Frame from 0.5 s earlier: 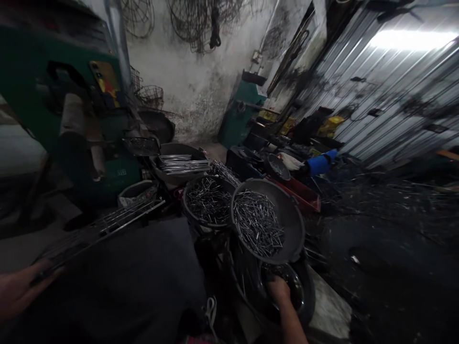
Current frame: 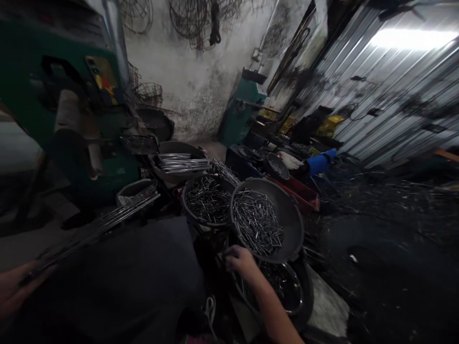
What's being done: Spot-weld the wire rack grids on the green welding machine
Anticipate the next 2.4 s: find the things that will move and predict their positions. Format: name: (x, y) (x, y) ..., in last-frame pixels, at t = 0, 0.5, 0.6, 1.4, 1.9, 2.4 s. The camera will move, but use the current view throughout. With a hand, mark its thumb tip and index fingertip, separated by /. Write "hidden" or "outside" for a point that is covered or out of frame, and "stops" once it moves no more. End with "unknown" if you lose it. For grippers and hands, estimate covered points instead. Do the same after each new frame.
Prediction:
wire rack grid: hidden (99, 217) (101, 214) (85, 210) (78, 207) (79, 203)
right hand: (230, 260)/(225, 255) (168, 222)/(174, 220) (148, 216)/(157, 215) (102, 193)/(116, 193) (96, 187)/(109, 187) (96, 183)/(109, 184)

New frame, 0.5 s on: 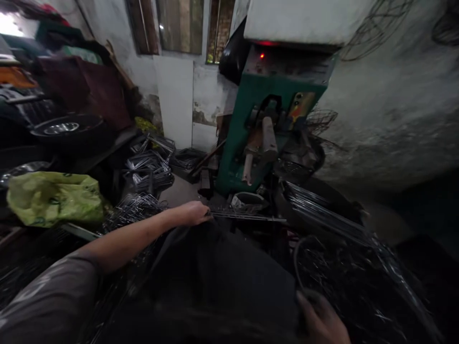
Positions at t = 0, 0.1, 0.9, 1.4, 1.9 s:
wire rack grid: (240, 216) (242, 215) (234, 203) (233, 198) (235, 196)
left hand: (212, 217)/(205, 216) (212, 216)/(205, 216) (208, 207)/(201, 210) (209, 203)/(202, 206) (212, 201)/(204, 207)
right hand: (292, 279)/(293, 279) (278, 253)/(280, 256) (250, 199)/(255, 204) (250, 192)/(255, 197) (252, 189)/(256, 194)

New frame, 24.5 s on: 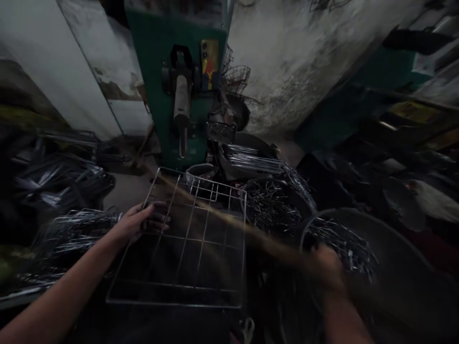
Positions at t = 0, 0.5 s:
small bent wire piece: (205, 191) (190, 187)
left hand: (158, 206)/(163, 204) (144, 204)/(156, 205)

